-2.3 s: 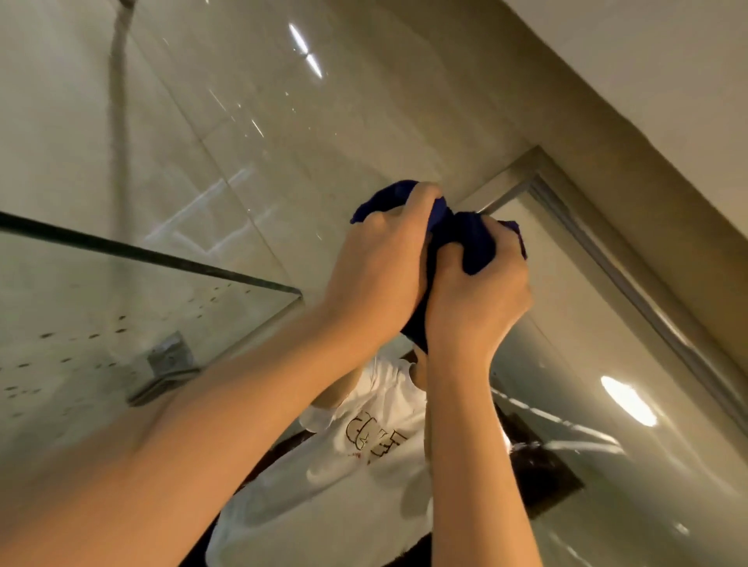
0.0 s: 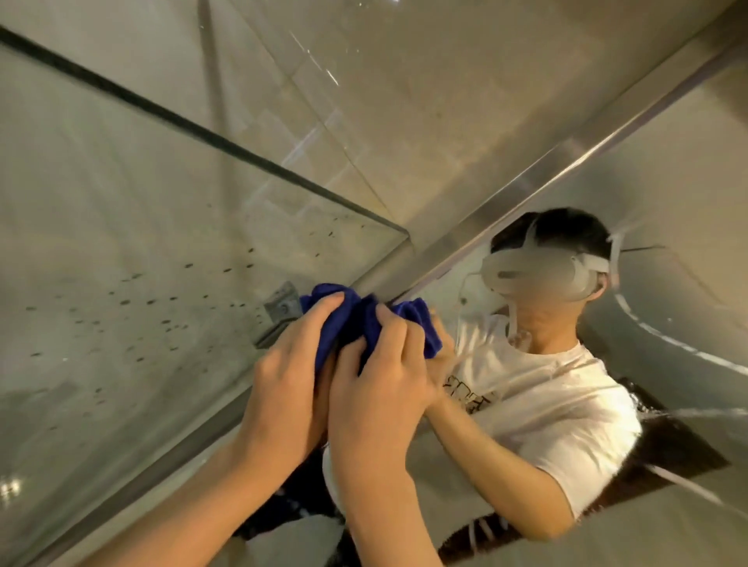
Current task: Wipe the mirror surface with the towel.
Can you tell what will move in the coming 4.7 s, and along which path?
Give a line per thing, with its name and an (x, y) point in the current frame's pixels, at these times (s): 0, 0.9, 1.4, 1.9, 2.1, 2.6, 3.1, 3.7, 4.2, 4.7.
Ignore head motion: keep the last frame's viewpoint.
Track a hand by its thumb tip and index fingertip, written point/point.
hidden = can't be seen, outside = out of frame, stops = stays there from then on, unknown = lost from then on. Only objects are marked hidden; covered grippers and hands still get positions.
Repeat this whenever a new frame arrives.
blue towel: (365, 318) hidden hidden (198, 453) (221, 432) (186, 510) outside (465, 491) outside outside

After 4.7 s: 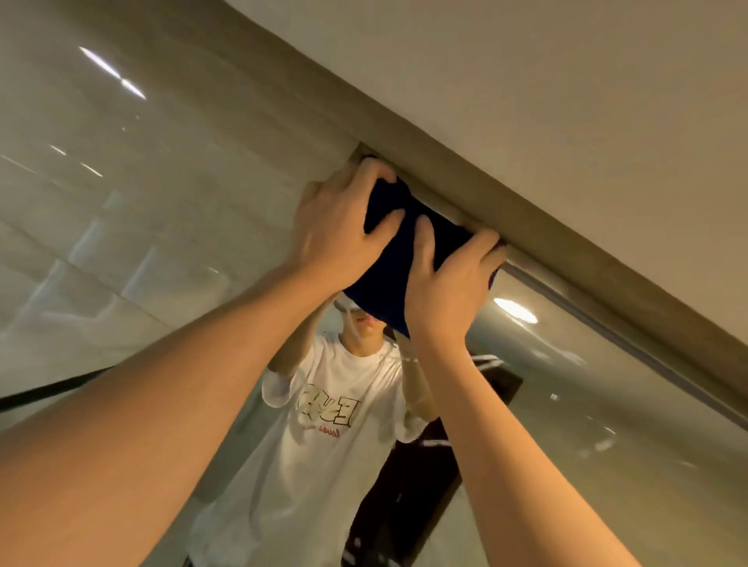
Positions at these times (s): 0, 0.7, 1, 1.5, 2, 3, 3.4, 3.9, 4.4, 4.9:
blue towel: (397, 251) (408, 250) (444, 275) (406, 255) (415, 264) (531, 337) (624, 401) (648, 420) outside outside
left hand: (395, 205)/(388, 180) (377, 212)/(365, 196) (428, 223)/(413, 213) (391, 190)/(376, 185) (410, 206)/(398, 198) (532, 280)/(516, 270) (674, 371)/(617, 341) (680, 375)/(641, 353) outside outside
right hand: (428, 221)/(456, 235) (441, 227)/(448, 236) (477, 252)/(487, 267) (441, 227)/(446, 237) (458, 238)/(465, 248) (576, 313)/(580, 325) (671, 378)/(676, 384) (697, 401)/(704, 400) outside outside

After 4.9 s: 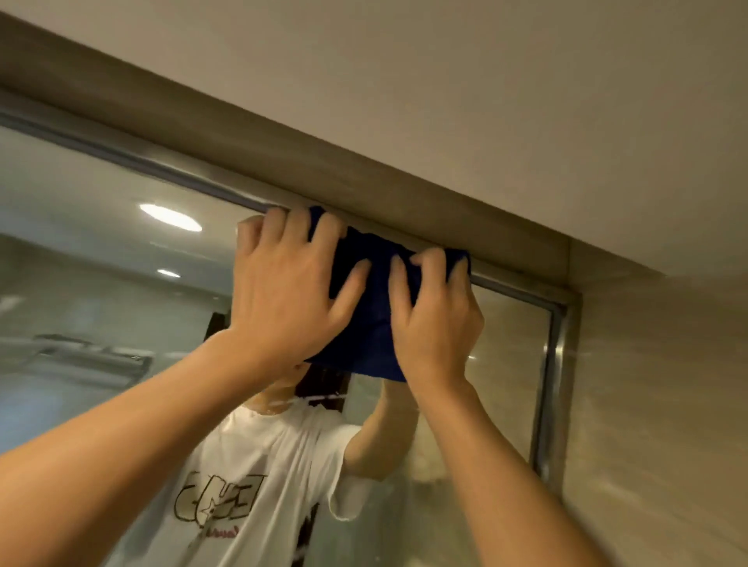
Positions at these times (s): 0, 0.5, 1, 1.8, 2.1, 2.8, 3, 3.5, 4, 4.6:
blue towel: (374, 304) (504, 337) (501, 407) (361, 369) (236, 344) outside outside outside outside outside
left hand: (362, 258)/(328, 235) (493, 296)/(473, 276) (483, 356)/(460, 343) (346, 313)/(321, 296) (222, 285)/(195, 265) outside outside outside outside outside
right hand: (402, 255)/(414, 268) (545, 298)/(547, 307) (537, 365)/(541, 370) (409, 322)/(416, 328) (287, 293)/(304, 297) outside/(24, 253) outside/(13, 216) outside outside outside

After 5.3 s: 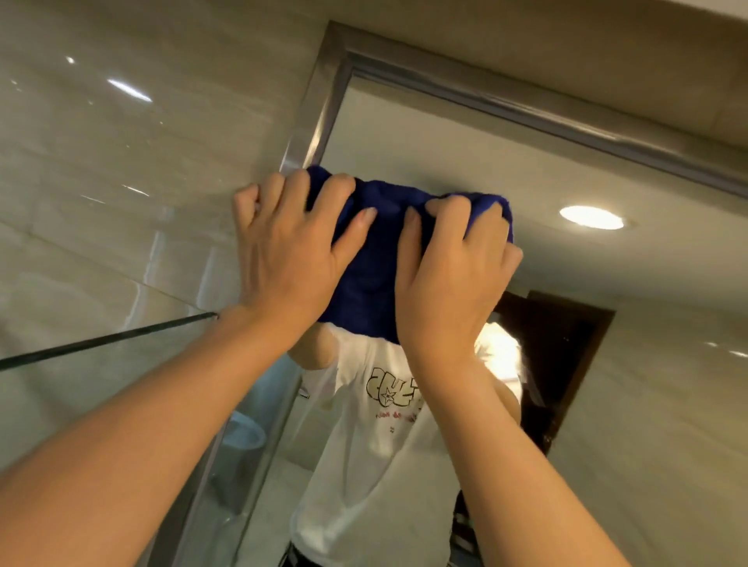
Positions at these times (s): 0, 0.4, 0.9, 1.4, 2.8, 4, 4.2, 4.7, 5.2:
blue towel: (376, 260) (425, 294) (476, 309) (434, 251) outside outside outside outside outside
left hand: (359, 199)/(331, 187) (412, 232)/(379, 223) (467, 248)/(434, 235) (433, 182)/(398, 164) outside/(726, 395) outside outside outside outside
right hand: (428, 210)/(433, 222) (474, 245)/(479, 259) (534, 265)/(536, 280) (496, 210)/(497, 220) outside outside outside outside outside

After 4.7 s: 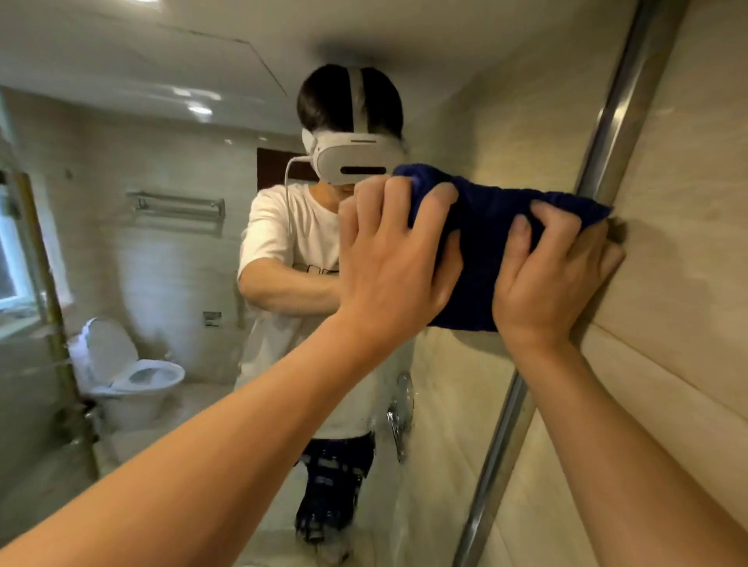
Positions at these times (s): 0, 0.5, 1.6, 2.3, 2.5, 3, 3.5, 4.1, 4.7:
blue towel: (479, 255) (353, 274) (141, 242) outside outside outside outside outside outside
left hand: (446, 229)/(432, 197) (317, 250)/(300, 226) (80, 230)/(67, 185) outside outside outside outside outside outside
right hand: (525, 213)/(539, 205) (398, 229)/(415, 222) (162, 200)/(190, 189) outside outside outside outside outside outside

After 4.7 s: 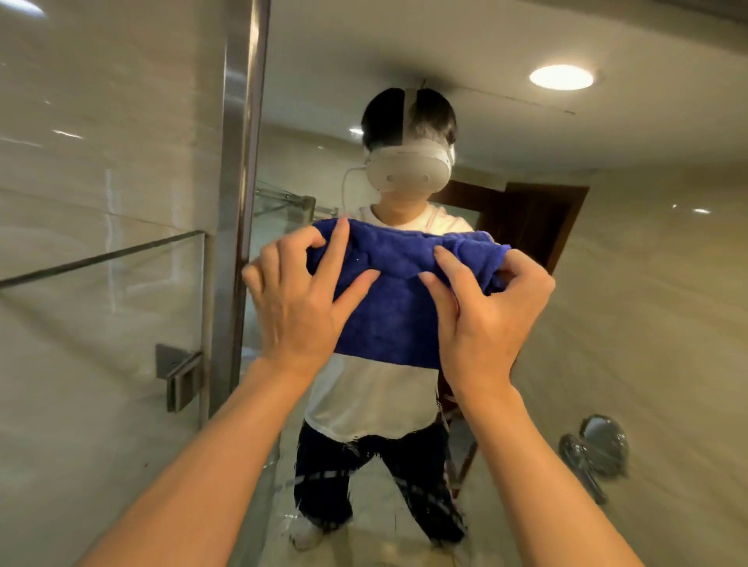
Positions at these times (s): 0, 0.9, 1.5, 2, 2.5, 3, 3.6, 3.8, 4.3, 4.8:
blue towel: (395, 295) (394, 305) (410, 300) (475, 335) (521, 350) (544, 356) outside outside outside outside
left hand: (367, 259)/(334, 218) (343, 243)/(335, 245) (398, 294)/(365, 276) (466, 332)/(449, 323) (509, 351)/(492, 344) (526, 364)/(509, 352) outside/(743, 389) outside outside outside
right hand: (435, 258)/(454, 278) (436, 283)/(447, 247) (449, 298)/(466, 263) (519, 331)/(534, 306) (543, 355)/(566, 325) (571, 356)/(581, 321) outside outside outside outside

